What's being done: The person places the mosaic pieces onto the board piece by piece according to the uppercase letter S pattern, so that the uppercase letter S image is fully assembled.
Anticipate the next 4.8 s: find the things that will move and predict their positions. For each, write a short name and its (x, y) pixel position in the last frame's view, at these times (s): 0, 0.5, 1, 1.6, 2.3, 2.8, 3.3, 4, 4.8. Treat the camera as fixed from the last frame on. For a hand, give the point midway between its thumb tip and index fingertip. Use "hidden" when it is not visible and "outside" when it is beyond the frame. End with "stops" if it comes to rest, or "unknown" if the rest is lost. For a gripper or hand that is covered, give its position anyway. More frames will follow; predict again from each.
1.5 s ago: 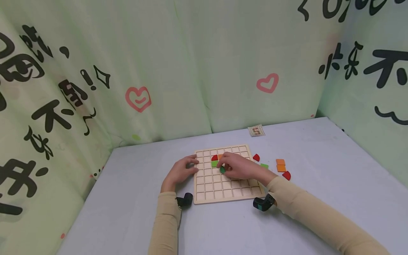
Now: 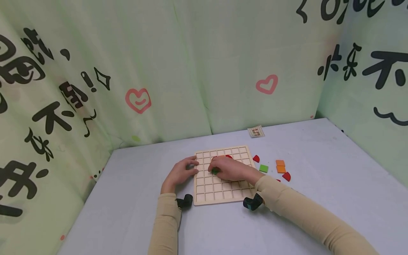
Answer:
right hand: (218, 172) (219, 172) (220, 171) (219, 171) (220, 171) (231, 163) (263, 155) (283, 159) (277, 159)

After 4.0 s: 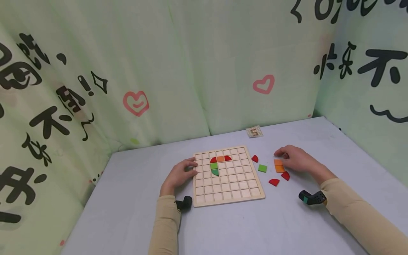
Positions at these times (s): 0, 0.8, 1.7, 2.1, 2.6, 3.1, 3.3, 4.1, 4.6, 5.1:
orange square piece: (278, 162) (272, 160) (272, 160) (268, 157) (249, 163) (232, 170) (227, 171) (223, 172) stops
right hand: (282, 158) (275, 159) (273, 159) (269, 156) (252, 162) (235, 169) (230, 170) stops

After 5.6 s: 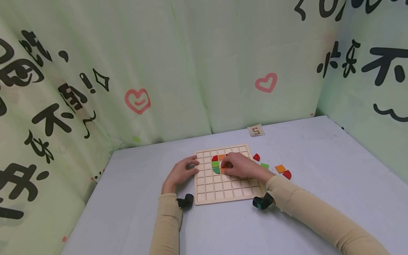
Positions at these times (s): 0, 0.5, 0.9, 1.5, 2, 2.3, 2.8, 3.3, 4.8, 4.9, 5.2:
red quarter-circle piece: (256, 157) (256, 157) (256, 157) (256, 157) (259, 156) (258, 155) (260, 156) (257, 156) (233, 167) stops
right hand: (228, 169) (229, 168) (244, 159) (260, 156) (261, 154) (261, 155) (262, 155) (262, 156) (238, 167) stops

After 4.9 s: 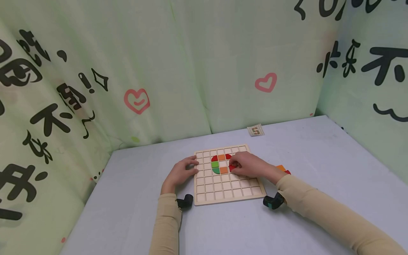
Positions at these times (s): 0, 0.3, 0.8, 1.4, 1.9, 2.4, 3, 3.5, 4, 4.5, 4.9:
right hand: (237, 168) (236, 168) (235, 168) (236, 169) (238, 166) (261, 162) (277, 165) (268, 167) (267, 166) (266, 165) (262, 163)

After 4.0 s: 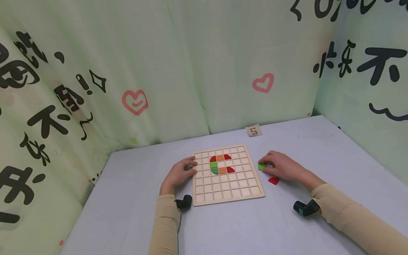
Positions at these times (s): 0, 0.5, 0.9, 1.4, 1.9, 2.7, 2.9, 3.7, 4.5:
light green square piece: (262, 166) (261, 166) (257, 163) (242, 170) (233, 175) stops
right hand: (265, 166) (264, 165) (260, 163) (246, 170) (237, 174) (237, 175) (236, 175) (258, 164) (282, 164)

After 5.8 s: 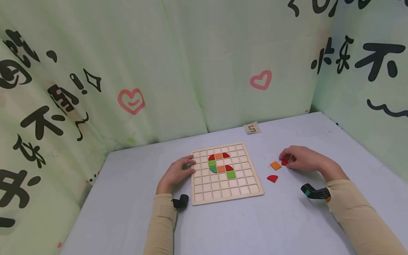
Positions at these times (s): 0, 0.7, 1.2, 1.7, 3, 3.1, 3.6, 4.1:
red quarter-circle piece: (284, 162) (284, 162) (282, 161) (281, 162) (279, 163) (279, 163) (281, 164) (274, 158)
right hand: (286, 162) (286, 161) (285, 160) (285, 161) (282, 164) (282, 164) (282, 164) (274, 161)

